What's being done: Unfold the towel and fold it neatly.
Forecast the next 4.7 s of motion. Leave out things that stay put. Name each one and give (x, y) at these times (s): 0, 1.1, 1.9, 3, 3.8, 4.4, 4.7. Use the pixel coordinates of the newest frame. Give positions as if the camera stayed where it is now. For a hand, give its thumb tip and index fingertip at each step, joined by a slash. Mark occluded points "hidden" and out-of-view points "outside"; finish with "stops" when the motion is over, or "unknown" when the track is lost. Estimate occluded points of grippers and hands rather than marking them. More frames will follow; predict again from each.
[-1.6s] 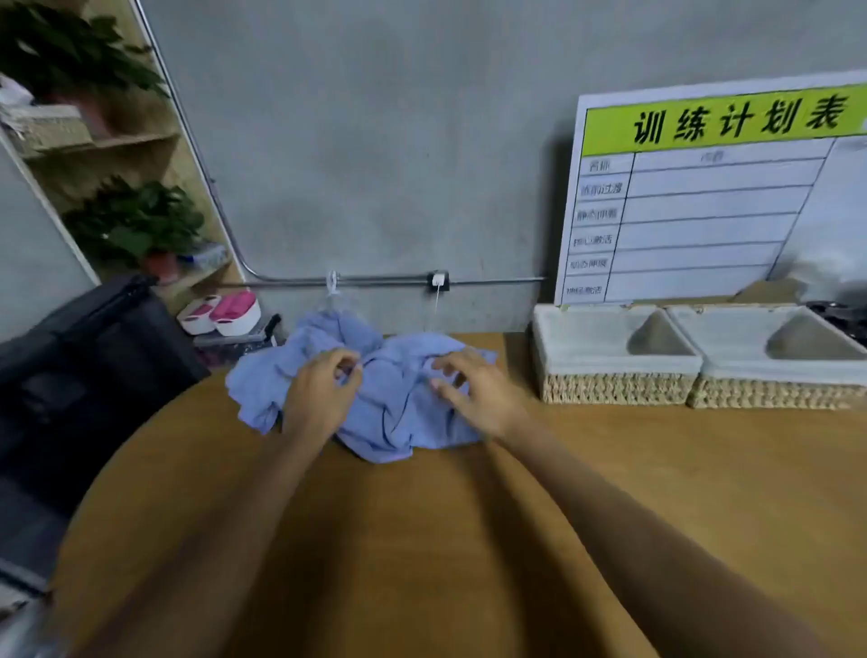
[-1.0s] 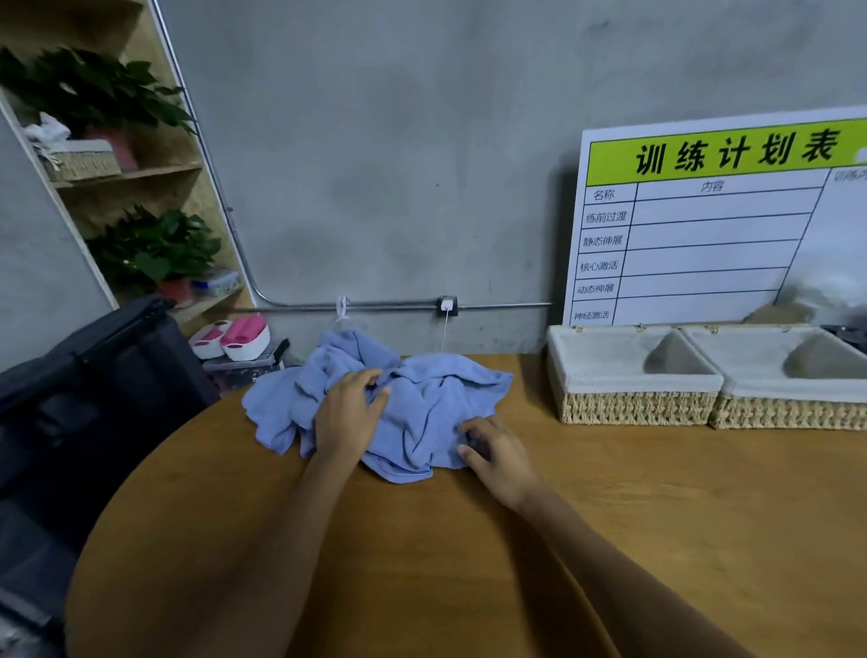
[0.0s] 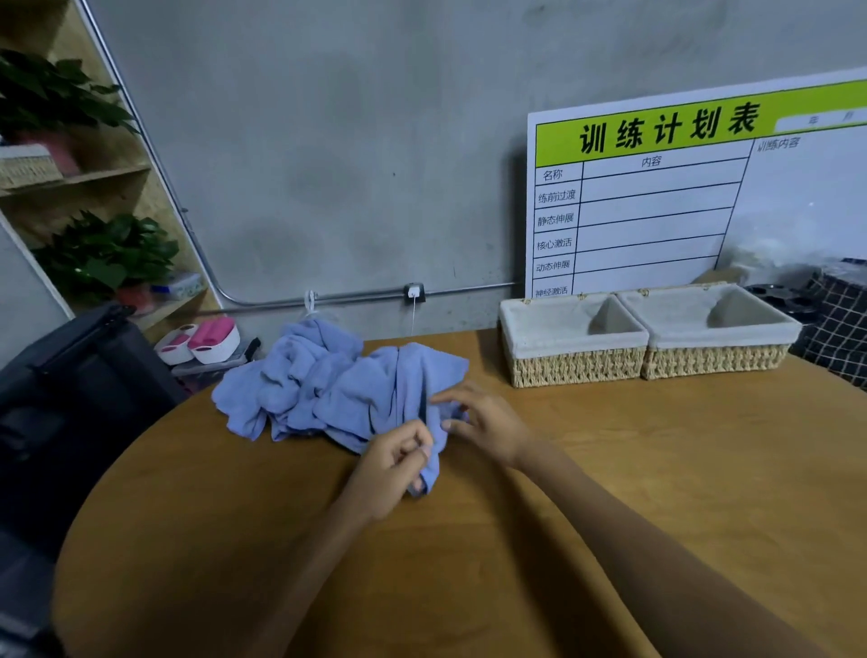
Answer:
blue towel: (406, 407) (459, 472) (485, 482) (506, 495) (494, 508) (495, 502) (490, 490)
left hand: (425, 448)/(422, 461) (455, 499)/(454, 482) (439, 536)/(439, 500) (429, 501)/(423, 500) (424, 481)/(416, 468) (407, 474)/(407, 477) (389, 443)/(400, 432)
right hand: (443, 426)/(432, 403) (500, 524)/(527, 532) (557, 464)/(591, 483) (607, 448)/(641, 458) (588, 449)/(584, 441) (599, 418)/(592, 405) (594, 402)/(585, 388)

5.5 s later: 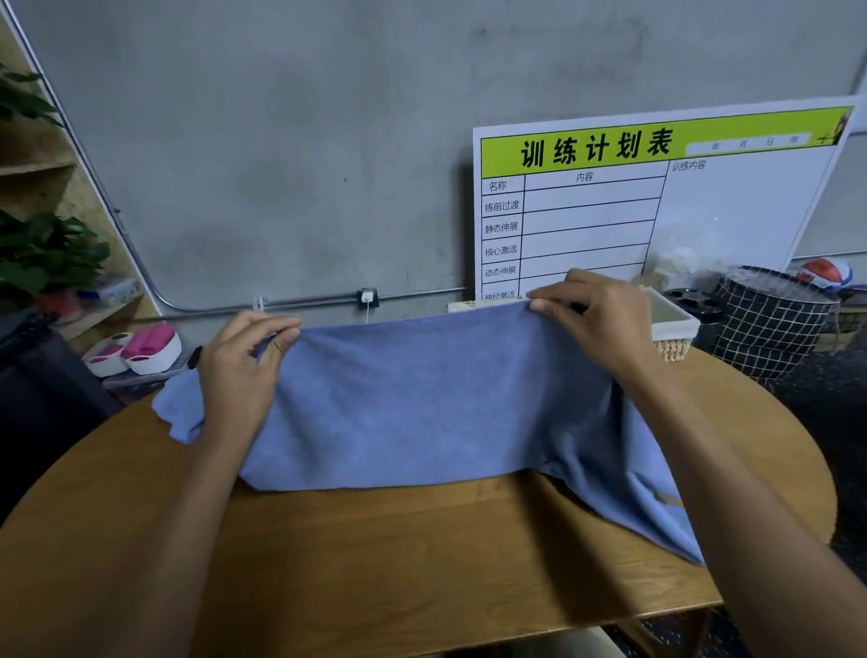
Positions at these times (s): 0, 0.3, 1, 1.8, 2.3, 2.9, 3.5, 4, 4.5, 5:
blue towel: (454, 400) (453, 390) (492, 547) (483, 536) (482, 530) (478, 539) (442, 528) (427, 519) (442, 516) (453, 505)
left hand: (295, 328)/(295, 320) (280, 316)/(278, 313) (378, 466)/(383, 465) (396, 456)/(390, 456) (412, 479)/(398, 443) (394, 473)/(366, 441) (371, 460)/(348, 425) (440, 471)/(416, 439) (507, 455)/(487, 429) (554, 457)/(531, 421)
right hand: (537, 298)/(533, 294) (550, 293)/(547, 289) (490, 434)/(486, 430) (503, 427)/(495, 418) (502, 427)/(499, 422) (490, 433)/(490, 433) (487, 431)/(482, 427) (507, 426)/(499, 424) (577, 415)/(571, 415) (575, 403)/(564, 408)

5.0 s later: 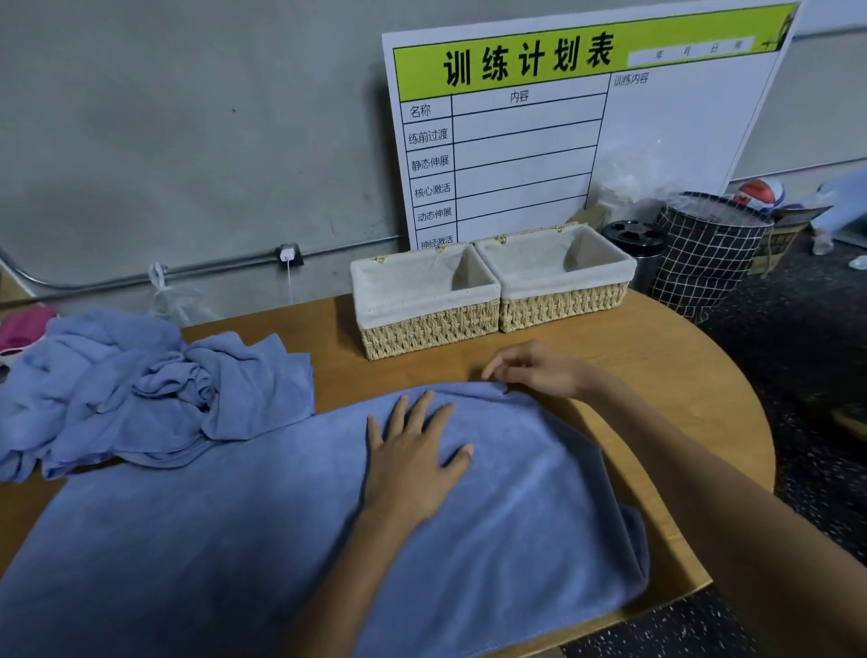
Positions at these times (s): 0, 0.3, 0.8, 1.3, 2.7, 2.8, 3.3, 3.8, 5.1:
left hand: (471, 444)/(448, 398) (468, 443)/(450, 399) (469, 442)/(448, 397) (468, 443)/(447, 398) (659, 528)/(647, 530) (662, 529)/(645, 515) (632, 478)/(633, 465) (502, 474)/(483, 424) (176, 509)/(183, 484)
right hand: (498, 372)/(486, 379) (503, 367)/(513, 376) (517, 326)/(534, 326) (545, 337)/(548, 324) (533, 377)/(527, 368) (535, 377)/(528, 369) (540, 377)/(532, 370) (543, 369)/(536, 357) (498, 404)/(503, 392)

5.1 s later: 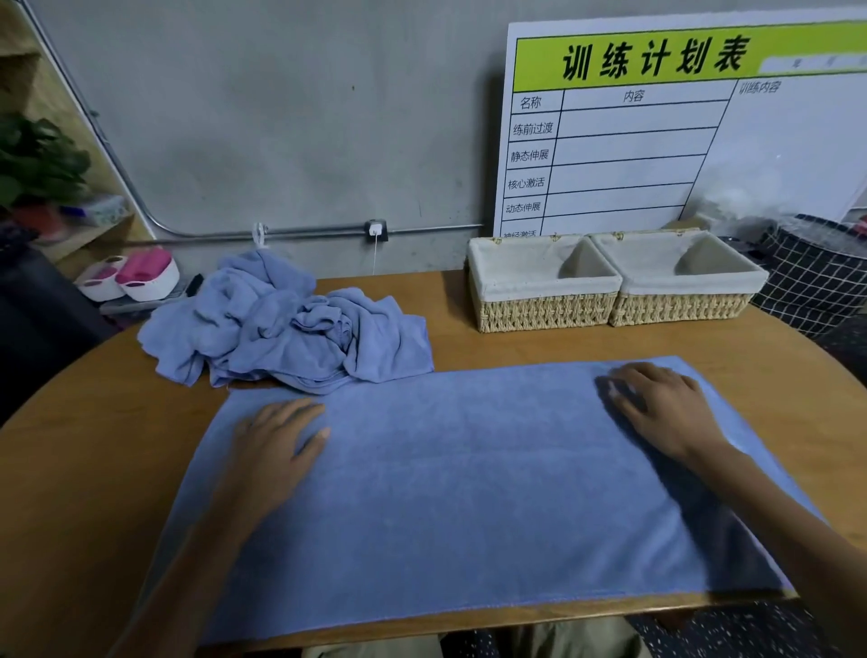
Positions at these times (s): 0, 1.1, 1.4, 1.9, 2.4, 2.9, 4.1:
blue towel: (474, 482) (471, 482) (474, 480) (476, 495) (473, 493) (462, 446) (462, 463)
left hand: (323, 429)/(320, 412) (352, 400)/(339, 404) (340, 395)/(339, 377) (340, 423)/(338, 424) (338, 484)/(322, 480) (319, 437)/(309, 435) (318, 518)/(303, 497)
right hand: (613, 391)/(613, 382) (552, 383)/(553, 378) (553, 359)/(555, 351) (575, 404)/(583, 399) (584, 445)/(590, 447) (586, 407)/(586, 408) (604, 467)/(612, 452)

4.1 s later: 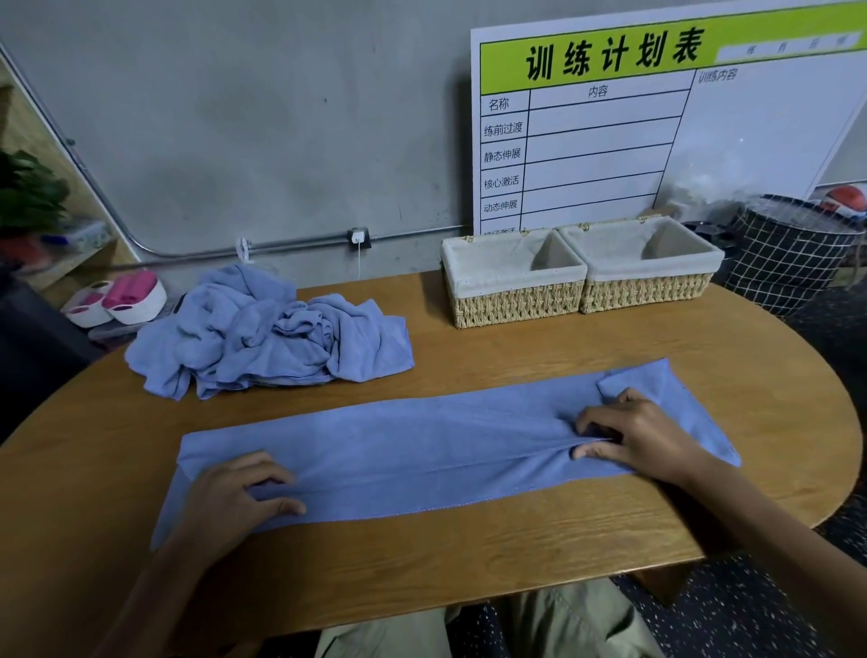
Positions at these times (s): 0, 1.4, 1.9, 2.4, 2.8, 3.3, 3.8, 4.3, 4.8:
left hand: (304, 511)/(290, 494) (271, 502)/(262, 497) (271, 505)/(244, 503) (248, 486)/(219, 501) (308, 463)/(296, 431) (353, 439)/(340, 401) (399, 450)/(390, 406) (393, 459)/(380, 408) (394, 459)/(380, 408)
right hand: (573, 444)/(582, 430) (598, 452)/(609, 437) (613, 423)/(623, 428) (633, 401)/(670, 432) (552, 417)/(549, 396) (515, 412)/(509, 377) (466, 433)/(454, 395) (562, 419)/(551, 377) (619, 398)/(615, 367)

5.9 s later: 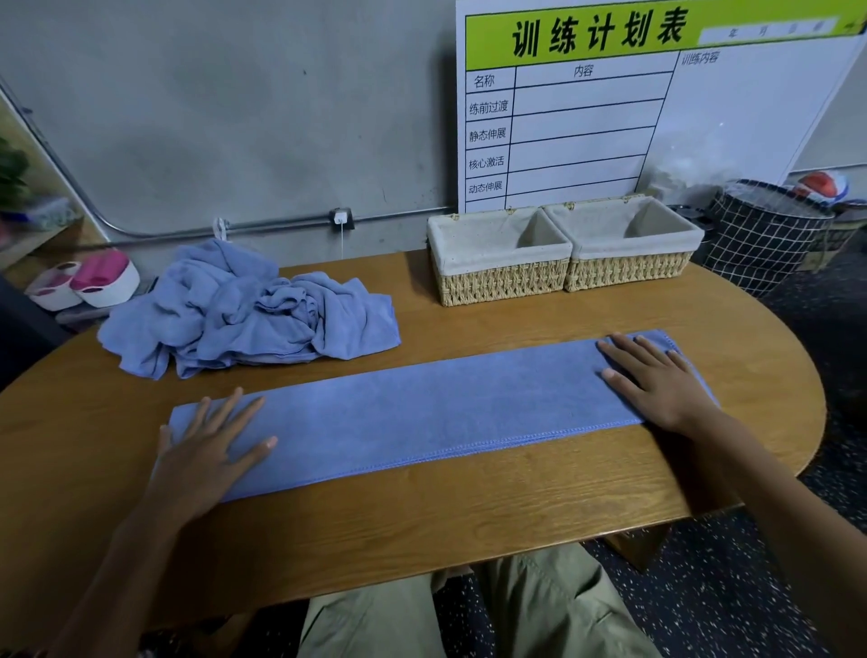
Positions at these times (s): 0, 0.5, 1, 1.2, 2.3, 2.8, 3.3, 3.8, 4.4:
blue towel: (431, 411) (431, 411) (426, 412) (447, 408) (438, 402) (423, 413) (401, 412) (351, 418) (321, 430)
left hand: (270, 443)/(260, 394) (284, 442)/(275, 412) (701, 423)/(677, 401) (720, 410)/(694, 390) (625, 367)/(612, 373) (580, 355)/(574, 354) (450, 361)/(452, 376) (273, 394)/(274, 390) (152, 454)/(149, 477)
right hand: (611, 370)/(603, 339) (614, 359)/(608, 341) (646, 341)/(661, 338) (655, 328)/(659, 333) (646, 309)/(630, 305) (553, 305)/(550, 306) (441, 287)/(449, 297) (281, 313)/(286, 322) (150, 369)/(159, 373)

